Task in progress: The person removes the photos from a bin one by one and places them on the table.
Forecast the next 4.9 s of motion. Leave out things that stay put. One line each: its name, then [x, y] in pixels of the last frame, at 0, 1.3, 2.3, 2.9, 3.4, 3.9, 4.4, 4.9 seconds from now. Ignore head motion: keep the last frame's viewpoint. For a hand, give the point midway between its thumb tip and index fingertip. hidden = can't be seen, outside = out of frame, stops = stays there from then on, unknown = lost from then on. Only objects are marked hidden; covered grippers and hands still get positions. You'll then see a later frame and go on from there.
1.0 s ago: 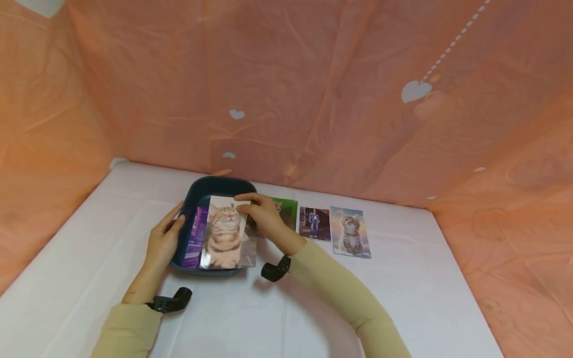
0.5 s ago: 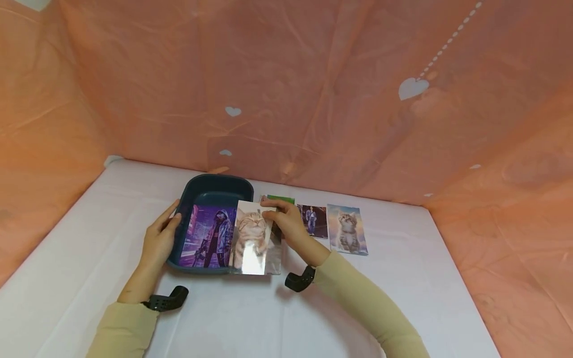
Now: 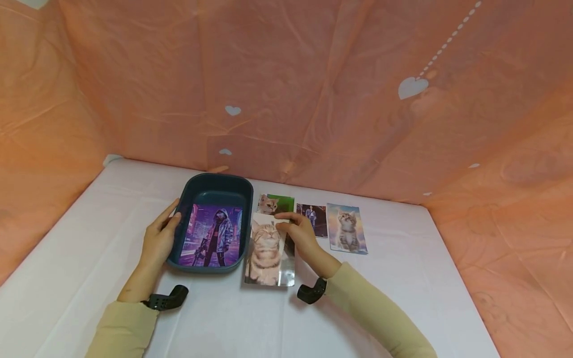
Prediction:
ginger tabby cat photo: [271, 250] [273, 269] stops
right hand: [272, 222] [273, 243] [284, 256] [286, 242] [266, 221] [239, 200] [221, 194] [211, 199]

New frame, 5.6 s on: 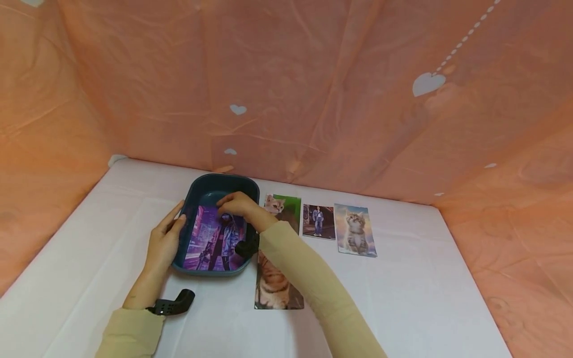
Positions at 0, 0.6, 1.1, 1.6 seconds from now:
right hand: [212, 210] [211, 211] [216, 208] [222, 196]

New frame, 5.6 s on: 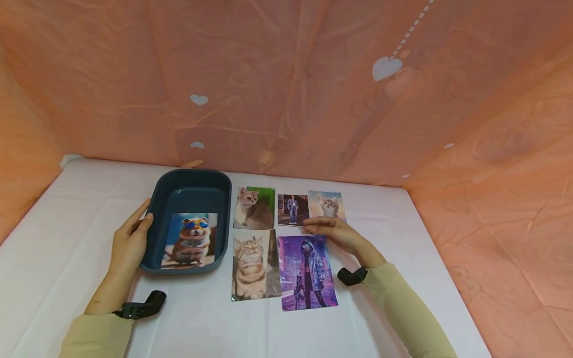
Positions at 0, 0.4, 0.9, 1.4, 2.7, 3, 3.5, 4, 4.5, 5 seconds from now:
right hand: [304, 226] [305, 215] [294, 204] [272, 198] [206, 183] [193, 189] [183, 200] [180, 209] stops

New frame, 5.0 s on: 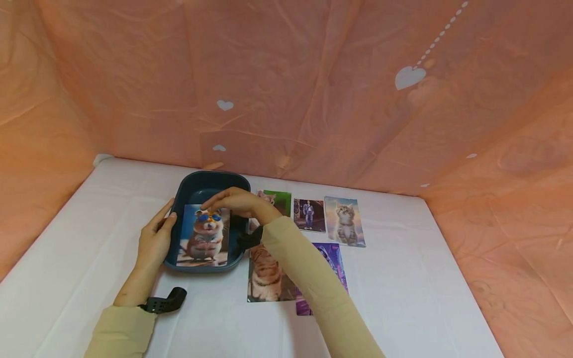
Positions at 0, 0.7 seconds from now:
hamster with sunglasses photo: [204, 236] [206, 223]
right hand: [201, 209] [208, 198]

